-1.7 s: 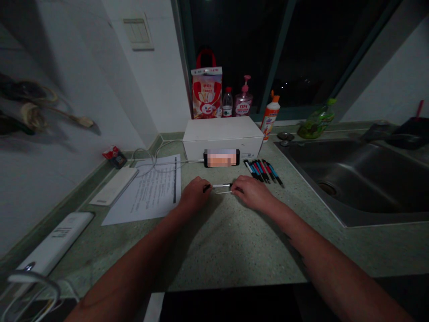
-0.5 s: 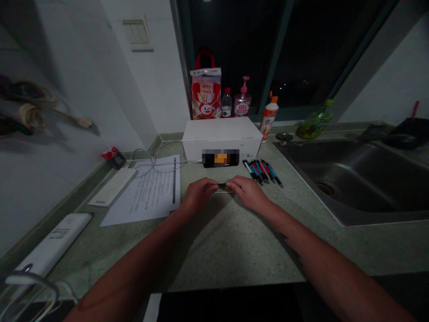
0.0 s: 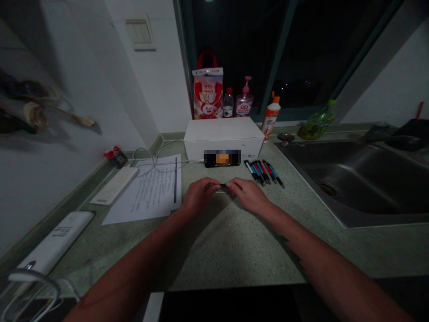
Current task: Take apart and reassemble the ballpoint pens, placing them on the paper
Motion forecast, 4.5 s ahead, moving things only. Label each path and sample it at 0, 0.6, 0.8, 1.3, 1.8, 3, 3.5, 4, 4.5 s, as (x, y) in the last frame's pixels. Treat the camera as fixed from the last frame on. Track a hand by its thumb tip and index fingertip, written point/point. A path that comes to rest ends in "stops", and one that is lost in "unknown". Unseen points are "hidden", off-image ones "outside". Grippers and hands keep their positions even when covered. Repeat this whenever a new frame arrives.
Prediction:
black pen grip section: (223, 186) (227, 186) (228, 187) (229, 186) (229, 199) (228, 188) (227, 186) stops
left hand: (218, 187)/(219, 187) (219, 187)/(221, 188) (219, 187)/(220, 189) (218, 186)/(218, 188) (203, 189)/(207, 190) (220, 190)/(220, 189) stops
right hand: (226, 186)/(227, 190) (225, 188)/(223, 189) (225, 189)/(224, 187) (226, 188)/(224, 187) (225, 203)/(223, 198) (226, 190)/(226, 189) stops

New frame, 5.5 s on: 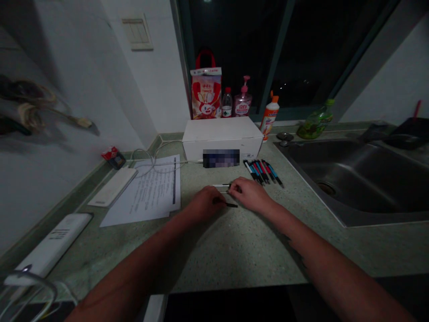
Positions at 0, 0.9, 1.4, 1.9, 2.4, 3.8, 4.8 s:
white pen barrel with black clip: (223, 185) (223, 185) (223, 185) (225, 186) (224, 187) (223, 184) (233, 179)
left hand: (222, 205)/(225, 204) (207, 187)/(209, 191) (210, 191)/(212, 194) (215, 190)/(217, 192) (212, 189)/(213, 193) (217, 183)/(215, 181) (213, 192)/(214, 194)
right hand: (230, 190)/(231, 192) (233, 190)/(233, 193) (232, 191)/(232, 193) (228, 188)/(227, 186) (231, 186)/(231, 187) (226, 189)/(221, 187) (235, 183)/(234, 182)

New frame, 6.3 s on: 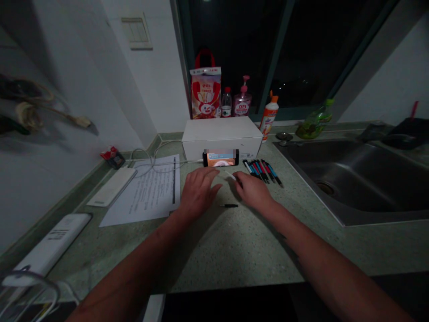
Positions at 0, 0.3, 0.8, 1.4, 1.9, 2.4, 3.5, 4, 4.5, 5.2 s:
black pen grip section: (231, 206) (231, 205) (224, 188) (213, 178) (219, 186) stops
white pen barrel with black clip: (236, 178) (237, 174) (234, 176) (230, 180) (228, 187) stops
left hand: (221, 186)/(221, 175) (231, 206)/(231, 204) (220, 190)/(223, 190) (210, 179)/(215, 177) (218, 185)/(219, 190) (218, 186)/(218, 178) (217, 184)/(215, 184) stops
right hand: (234, 181)/(233, 179) (235, 177)/(233, 169) (237, 179)/(230, 173) (239, 184)/(228, 179) (228, 189)/(224, 187) stops

